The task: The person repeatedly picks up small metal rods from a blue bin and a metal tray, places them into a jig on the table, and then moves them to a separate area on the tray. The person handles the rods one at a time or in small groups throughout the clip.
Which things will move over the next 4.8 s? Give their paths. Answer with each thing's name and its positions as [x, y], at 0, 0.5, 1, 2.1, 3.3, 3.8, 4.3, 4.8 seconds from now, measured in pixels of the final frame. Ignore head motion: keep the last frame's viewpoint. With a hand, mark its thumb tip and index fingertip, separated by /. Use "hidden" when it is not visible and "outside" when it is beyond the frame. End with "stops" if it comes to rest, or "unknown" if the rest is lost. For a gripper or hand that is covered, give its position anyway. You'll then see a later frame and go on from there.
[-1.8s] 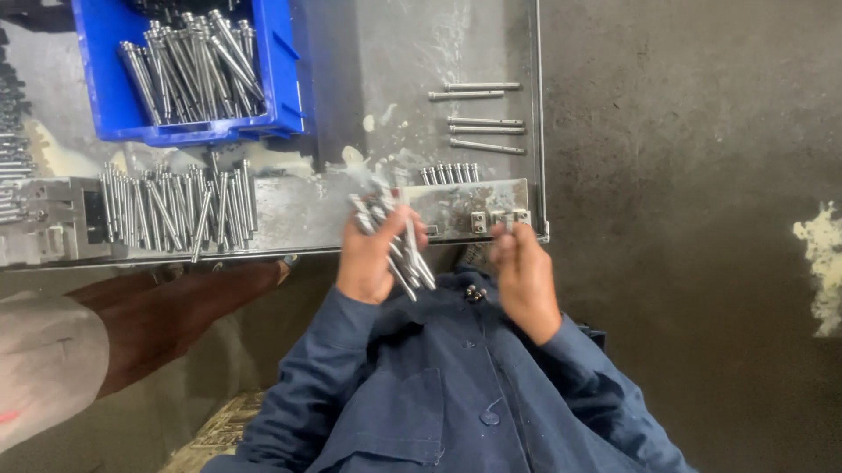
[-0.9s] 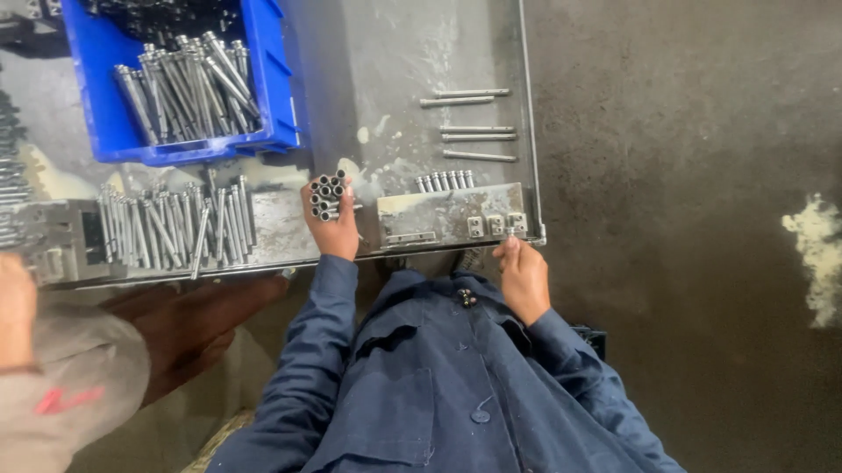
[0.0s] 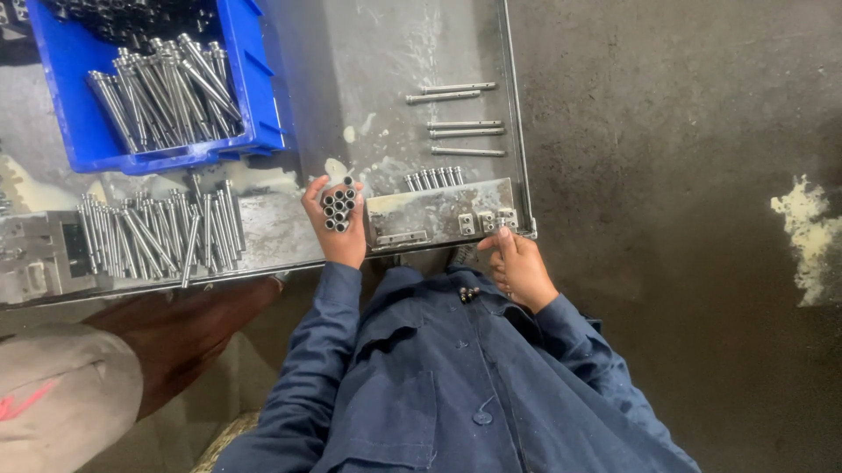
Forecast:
bundle of steel rods: [338, 206] [338, 200] [339, 199] [398, 195] [348, 216] [346, 234] [390, 233] [420, 235]
steel rod with head: [504, 231] [507, 238] [502, 237] [510, 233] [451, 187] [441, 198] [451, 109] [465, 103]
left hand: [360, 195]/[327, 181] [357, 191]/[335, 183] [358, 191]/[336, 183] [405, 221]/[390, 185] [370, 197]/[368, 190] [368, 210]/[352, 206] [417, 207]/[403, 196] [443, 211]/[440, 199]
right hand: [506, 229]/[482, 246] [510, 234]/[491, 260] [504, 233]/[484, 253] [506, 226]/[495, 248] [445, 193]/[458, 179] [441, 207]/[440, 193] [453, 110]/[451, 107] [504, 234]/[485, 244]

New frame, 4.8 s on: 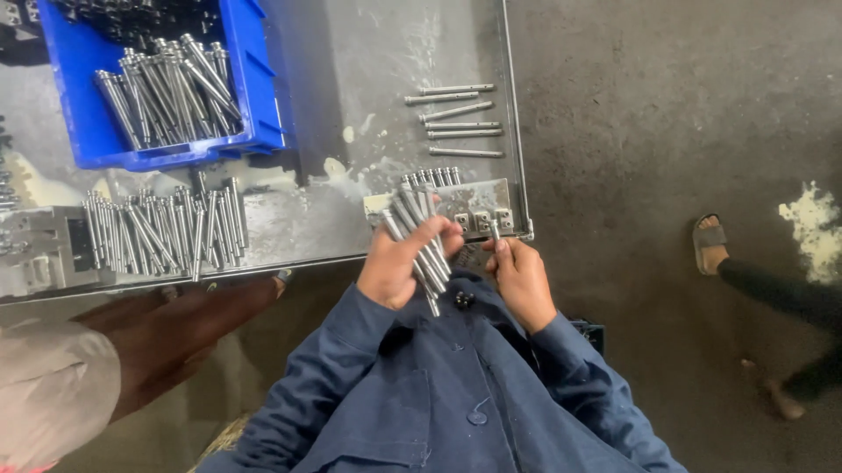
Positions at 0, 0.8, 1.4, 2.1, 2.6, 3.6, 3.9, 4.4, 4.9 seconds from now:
bundle of steel rods: [420, 242] [377, 246] [404, 241] [395, 232] [356, 248] [438, 253] [416, 243] [397, 242] [362, 247]
steel rod with head: [496, 235] [508, 234] [512, 239] [500, 193] [452, 193] [471, 158] stops
steel rod with head: hidden hidden hidden hidden hidden [484, 213] [497, 233] [502, 231] [504, 237]
left hand: [443, 219]/[441, 206] [391, 220]/[385, 216] [407, 260]/[404, 235] [408, 245]/[392, 222] [367, 216]/[361, 220] [466, 235]/[460, 216] [435, 221]/[428, 209] [409, 217]/[399, 202] [373, 222]/[363, 208]
right hand: [504, 242]/[485, 251] [511, 236]/[486, 258] [512, 230]/[499, 253] [484, 197]/[481, 190] [441, 198]/[447, 191] [481, 220]/[458, 225] [506, 241]/[486, 249] [510, 234]/[488, 252] [510, 233]/[499, 261]

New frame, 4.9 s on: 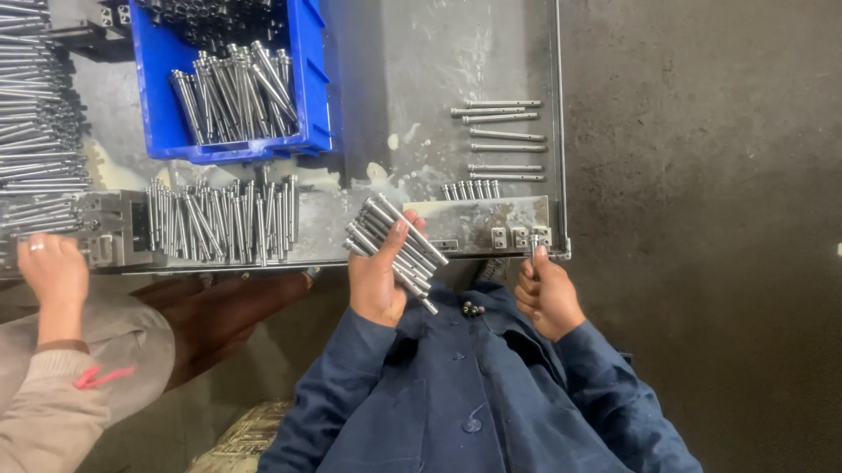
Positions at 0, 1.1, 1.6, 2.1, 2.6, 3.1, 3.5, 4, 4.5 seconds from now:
bundle of steel rods: [393, 248] [409, 243] [437, 246] [443, 247] [445, 245] stops
left hand: [406, 225]/[397, 211] [427, 223]/[420, 208] [430, 254]/[431, 245] [429, 245]/[432, 253] [430, 246]/[433, 251] [433, 247]/[435, 252] [431, 245]/[434, 252] [434, 243]/[437, 250] [436, 244]/[438, 246]

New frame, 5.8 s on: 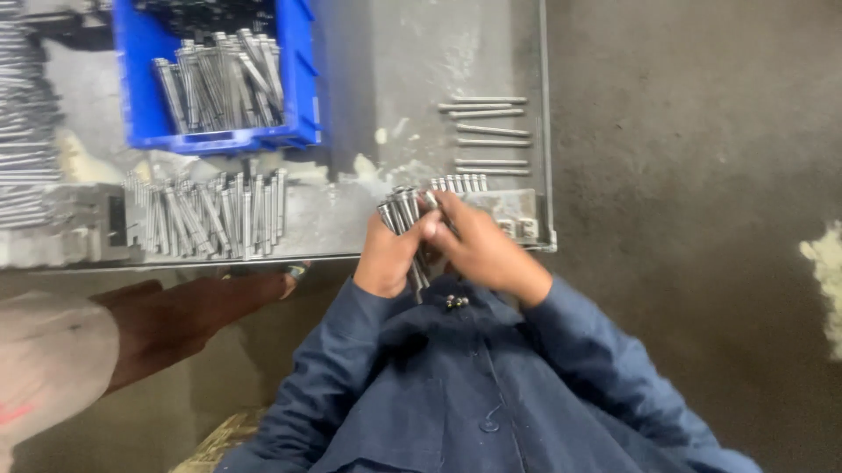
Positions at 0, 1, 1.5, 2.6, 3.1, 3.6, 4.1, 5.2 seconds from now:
bundle of steel rods: [405, 230] [404, 248] [425, 247] [435, 240] [431, 243] [355, 252] [388, 245] [429, 245]
steel rod with head: [438, 212] [523, 251] [529, 252] [526, 253] [511, 244] [293, 64] [295, 107] [295, 107]
left hand: [448, 213]/[440, 207] [405, 220]/[396, 215] [433, 265]/[426, 236] [430, 258]/[432, 231] [435, 263]/[429, 231] [356, 230]/[353, 226] [415, 214]/[402, 203] [435, 255]/[433, 233]
right hand: [429, 225]/[426, 197] [529, 254]/[504, 265] [540, 250]/[509, 274] [536, 243]/[512, 268] [507, 248]/[496, 261] [279, 81]/[277, 69] [415, 217]/[414, 190] [542, 246]/[518, 267]

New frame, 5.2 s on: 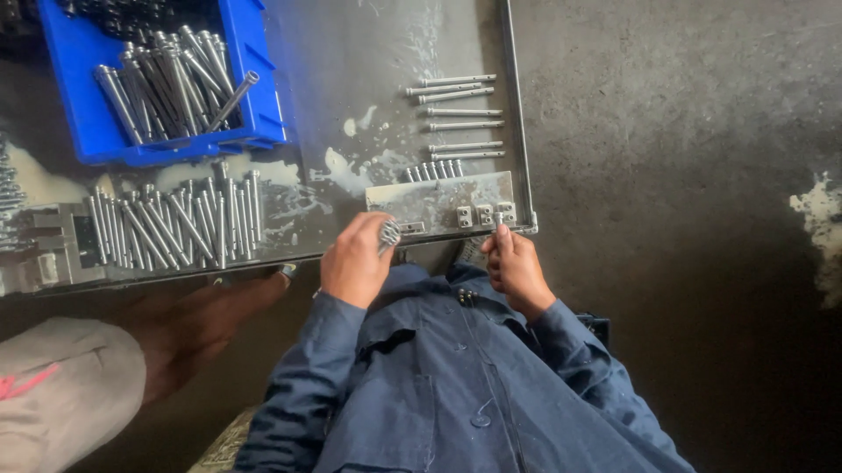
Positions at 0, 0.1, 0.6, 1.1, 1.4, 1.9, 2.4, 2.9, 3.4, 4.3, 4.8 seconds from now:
bundle of steel rods: [387, 235] [395, 236] [386, 237] [387, 236] [390, 239] [398, 237] [393, 237] [399, 235] [341, 265] [388, 254] [365, 238]
steel rod with head: [501, 229] [501, 228] [510, 244] [498, 233] [498, 236] [503, 252] [501, 238] [513, 254] [291, 99] hidden hidden
steel rod with head: hidden hidden hidden hidden hidden hidden hidden hidden hidden [404, 213] [503, 241]
left hand: [394, 245]/[390, 223] [397, 245]/[401, 222] [404, 234]/[401, 239] [406, 232]/[397, 239] [405, 234]/[398, 244] [408, 231]/[405, 242] [404, 231]/[402, 242] [406, 233]/[406, 239] [343, 224]/[350, 225] [413, 222]/[408, 205] [371, 206]/[370, 197]
right hand: [505, 226]/[483, 249] [505, 225]/[483, 250] [522, 227]/[495, 270] [499, 234]/[482, 246] [501, 232]/[478, 250] [513, 232]/[481, 272] [502, 232]/[484, 247] [523, 233]/[498, 278] [278, 131]/[275, 100] [396, 234]/[398, 204] [507, 251]/[491, 252]

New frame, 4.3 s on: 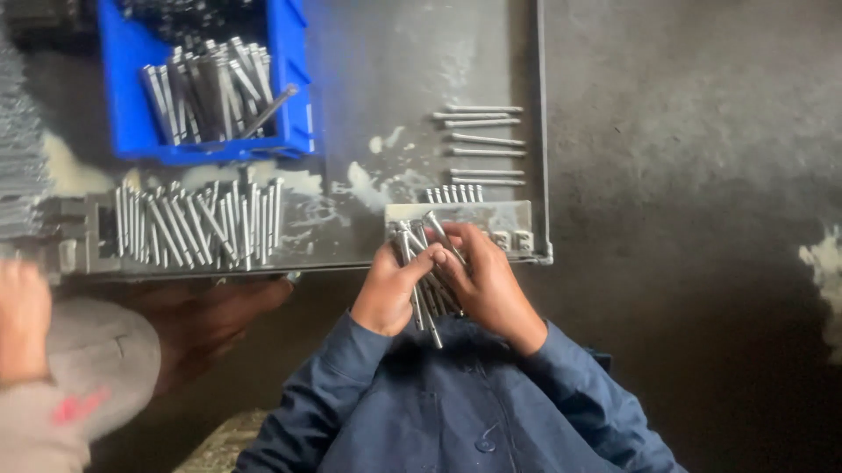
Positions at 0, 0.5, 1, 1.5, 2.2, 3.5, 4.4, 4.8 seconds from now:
bundle of steel rods: [421, 273] [400, 256] [374, 257] [375, 258] [373, 263] [461, 272] [402, 263] [394, 258]
steel rod with head: [443, 236] [529, 270] [513, 270] [527, 253] [481, 209] [495, 150] stops
left hand: [449, 246]/[444, 228] [409, 225]/[408, 216] [374, 227]/[370, 213] [375, 226]/[372, 214] [373, 232]/[369, 220] [487, 253]/[489, 228] [407, 229]/[404, 221] [393, 222]/[391, 213]
right hand: [433, 256]/[436, 226] [533, 281]/[515, 280] [515, 271]/[497, 279] [511, 249]/[517, 242] [472, 216]/[477, 204] [512, 239]/[492, 235] [527, 251]/[502, 259] [530, 250]/[502, 266]

